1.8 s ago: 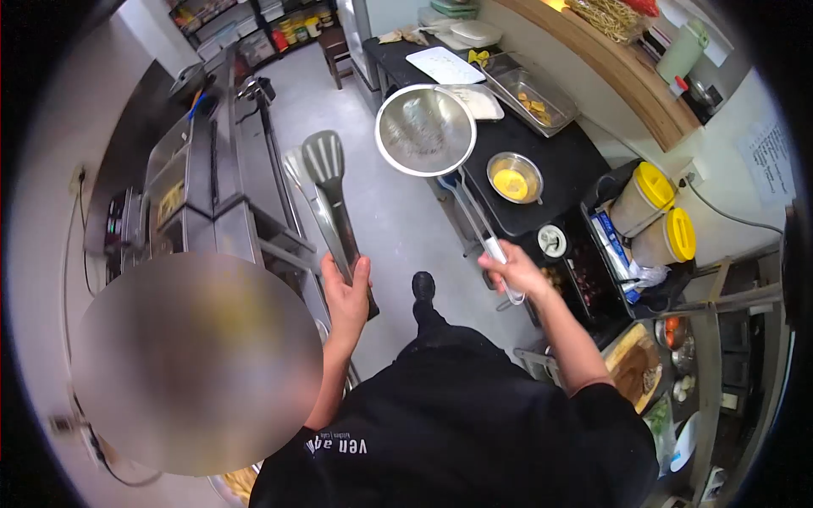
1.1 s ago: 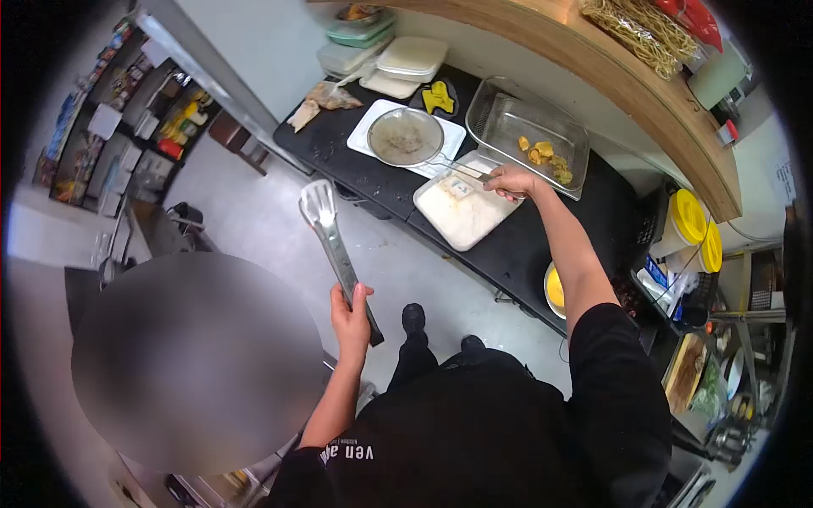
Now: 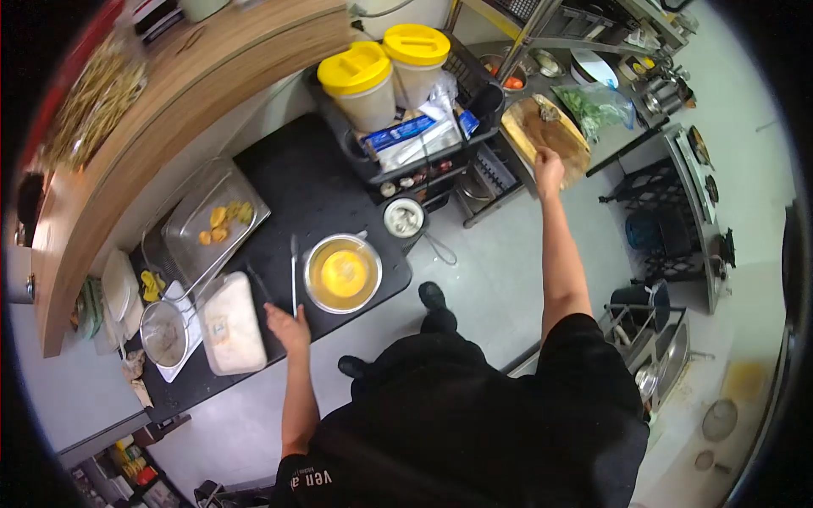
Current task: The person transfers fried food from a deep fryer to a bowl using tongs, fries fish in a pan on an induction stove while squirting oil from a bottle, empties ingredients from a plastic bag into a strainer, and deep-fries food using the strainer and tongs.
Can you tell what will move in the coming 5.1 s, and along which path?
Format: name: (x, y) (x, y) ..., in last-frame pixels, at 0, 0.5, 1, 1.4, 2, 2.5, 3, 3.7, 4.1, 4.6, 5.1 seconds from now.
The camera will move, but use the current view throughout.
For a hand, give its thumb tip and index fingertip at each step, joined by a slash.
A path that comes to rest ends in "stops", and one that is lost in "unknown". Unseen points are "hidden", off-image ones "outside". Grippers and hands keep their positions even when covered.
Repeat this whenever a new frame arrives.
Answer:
small clear plastic bag: (549, 113) (541, 110) (446, 179) (230, 375) (180, 405) (160, 393) (155, 396) (159, 388) (170, 389) (173, 387) (179, 385)
left hand: (299, 307)/(266, 305) (320, 257)/(293, 247) (442, 194)/(414, 166) (207, 381)/(193, 364) (175, 402)/(173, 396) (152, 392)/(154, 392) (152, 398)/(154, 395) (159, 393)/(165, 392) (165, 398)/(167, 398) (154, 390)/(159, 389) (166, 386)/(168, 384)
right hand: (539, 150)/(540, 147) (541, 107)/(544, 106) (452, 158)/(448, 158) (201, 385)/(199, 375) (154, 396)/(161, 392) (146, 389)/(149, 388) (147, 398)/(148, 390) (154, 393)/(161, 394) (161, 380)/(164, 380) (169, 383)/(172, 381) (167, 388)/(172, 379)

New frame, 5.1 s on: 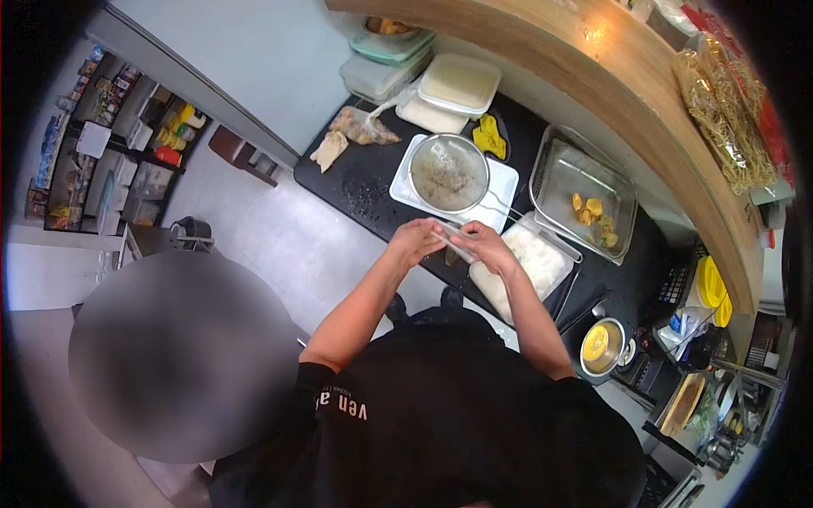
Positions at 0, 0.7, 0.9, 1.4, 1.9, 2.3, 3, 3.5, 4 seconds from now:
small clear plastic bag: (451, 244) (450, 229) (449, 219) (461, 202) (454, 180) (450, 179) (445, 182) (434, 188) (439, 185)
brown meat pieces: hidden (448, 230) (445, 221) (456, 206) (467, 191) (468, 191) (464, 185) (442, 161) (432, 161)
left hand: (434, 222)/(436, 223) (437, 213)/(441, 212) (441, 207)/(444, 205) (457, 197)/(461, 202) (446, 160)/(455, 173) (443, 159)/(447, 171) (439, 173)/(451, 179) (439, 201)/(428, 189) (431, 198)/(436, 205)
right hand: (454, 237)/(461, 236) (465, 217)/(458, 225) (468, 201)/(458, 216) (474, 190)/(466, 186) (487, 176)/(462, 172) (469, 180)/(459, 177) (475, 171)/(463, 170) (449, 166)/(450, 161) (445, 168)/(456, 153)

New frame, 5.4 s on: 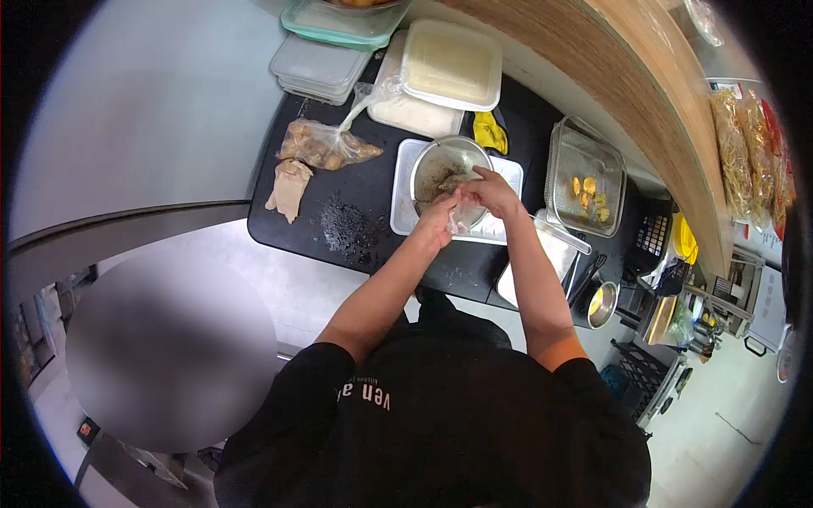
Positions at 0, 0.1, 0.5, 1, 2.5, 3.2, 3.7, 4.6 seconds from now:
round mesh strainer: (451, 180) (451, 180) (451, 180) (451, 180) (451, 180) (451, 180) (426, 170) (470, 349)
slotted metal tongs: (581, 274) (581, 274) (581, 274) (581, 274) (581, 274) (581, 274) (581, 274) (579, 317)
small clear plastic bag: (462, 207) (464, 207) (459, 194) (466, 200) (378, 292) hidden hidden hidden
brown meat pieces: (451, 184) (449, 183) (453, 185) (449, 181) (452, 190) (452, 190) (429, 177) (474, 358)
left hand: (456, 190)/(463, 192) (458, 190)/(460, 190) (445, 196)/(444, 178) (458, 195)/(444, 182) (370, 300)/(364, 296) (507, 319)/(508, 314) (574, 235)/(573, 234) (572, 449)/(573, 446)
right hand: (464, 182)/(461, 174) (466, 190)/(461, 188) (466, 183)/(463, 186) (466, 183)/(468, 186) (460, 317)/(450, 313) (606, 314)/(606, 304) (568, 299)/(592, 273) (584, 343)/(579, 330)

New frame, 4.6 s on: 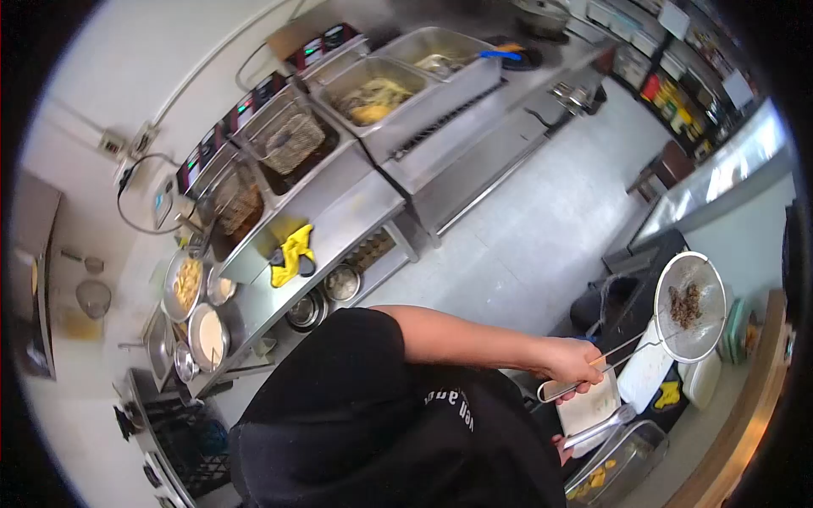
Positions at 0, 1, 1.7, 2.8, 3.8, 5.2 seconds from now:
round mesh strainer: (690, 306) (173, 123) (245, 125) (292, 145) stops
slotted metal tongs: (597, 429) (279, 102) outside outside (312, 126) (296, 110)
brown meat pieces: (686, 306) (168, 131) (243, 130) (292, 148) stops
wire fry basket with black handle: (287, 137) (238, 130) (315, 48) (397, 37) stops
left hand: (602, 379)/(589, 385) (142, 263)/(152, 273) (247, 186)/(258, 197) (302, 177)/(308, 181) (305, 184)/(311, 190) (299, 177)/(301, 180)
right hand: (570, 436)/(572, 434) (274, 119)/(265, 131) (388, 12)/(389, 11) (444, 12)/(445, 14) (341, 114)/(330, 113) (317, 99)/(319, 98)

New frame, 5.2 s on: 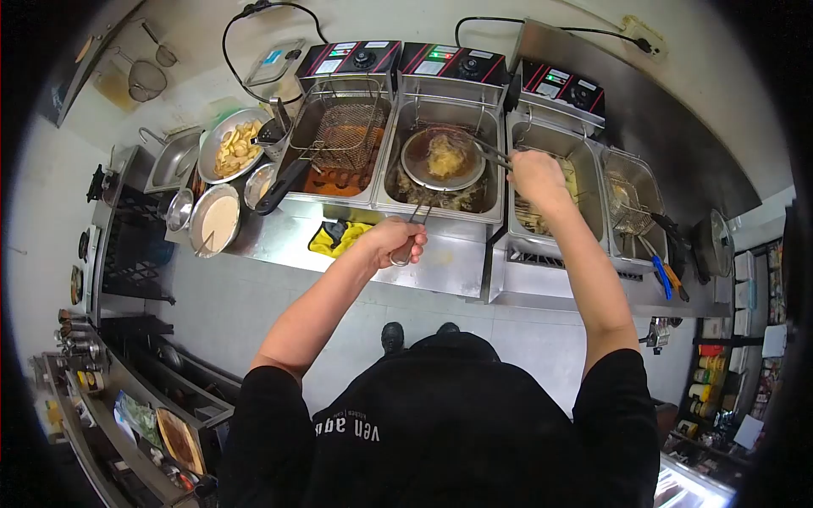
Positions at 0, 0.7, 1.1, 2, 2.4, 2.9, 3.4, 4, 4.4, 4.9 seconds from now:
round mesh strainer: (443, 159) (441, 167) (444, 162) (453, 163) (460, 164) (453, 162) (458, 161) (456, 168) (457, 164) (449, 165)
slotted metal tongs: (490, 152) (497, 165) (526, 165) (589, 193) (595, 239) (583, 216) (596, 240) (570, 216) (567, 218) (562, 211)
yellow battered food strips: (559, 190) (559, 190) (559, 190) (559, 190) (564, 202) (561, 213) (567, 209) (560, 206) (566, 202) (554, 203)
left hand: (425, 227)/(424, 233) (420, 248)/(417, 256) (423, 228)/(424, 234) (421, 247)/(422, 254) (425, 237)/(424, 243) (422, 228)/(422, 234) (417, 249)/(416, 257) (413, 262)/(414, 269) (416, 258)/(415, 266) (419, 231)/(422, 236)
right hand: (520, 168)/(522, 168) (533, 189)/(542, 173) (556, 199)/(563, 177) (604, 225)/(613, 207) (617, 253)/(619, 249) (610, 252)/(617, 231) (625, 256)/(624, 255) (584, 245)/(582, 243) (577, 236)/(592, 240) (583, 233)/(596, 230)

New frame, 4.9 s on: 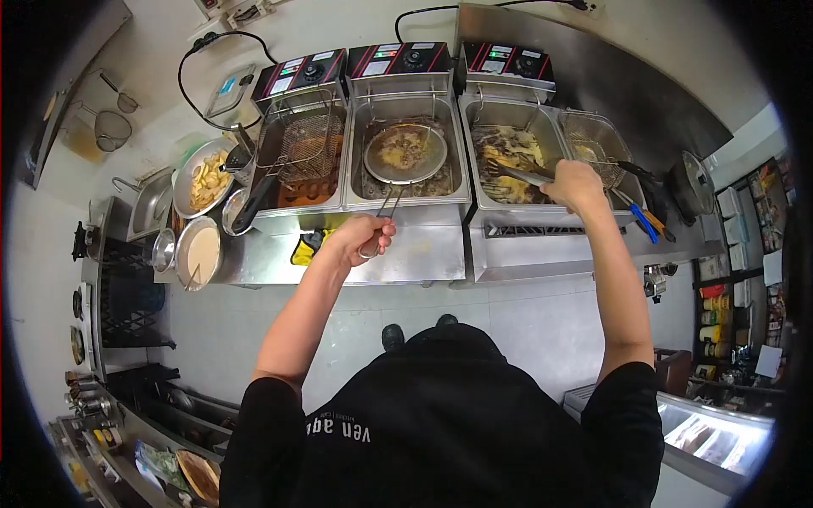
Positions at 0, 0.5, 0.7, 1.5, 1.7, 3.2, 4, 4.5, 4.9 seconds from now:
round mesh strainer: (405, 152) (406, 149) (408, 149) (409, 153) (410, 151) (412, 151) (422, 148) (417, 146) (393, 151)
slotted metal tongs: (523, 174) (546, 171) (542, 169) (554, 177) (557, 176) (563, 177) (532, 177) (503, 166) (509, 162)
brown meat pieces: (403, 150) (404, 148) (407, 146) (409, 149) (408, 147) (411, 148) (419, 146) (415, 144) (391, 148)
yellow battered food strips: (511, 165) (511, 171) (511, 172) (513, 171) (513, 170) (515, 173) (520, 181) (514, 184) (509, 185)
left hand: (389, 220)/(392, 225) (394, 228)/(394, 236) (391, 236)/(392, 244) (392, 221)/(395, 228) (392, 217)/(394, 224) (390, 220)/(393, 226) (376, 238)/(382, 243) (368, 245)/(374, 254) (358, 252)/(363, 260)
right hand: (548, 190)/(562, 185) (566, 190)/(582, 183) (563, 189)/(578, 183) (574, 197)/(592, 201) (578, 195)/(595, 201) (584, 198)/(601, 203) (557, 194)/(556, 191) (514, 179)/(513, 174) (525, 164)/(525, 163)

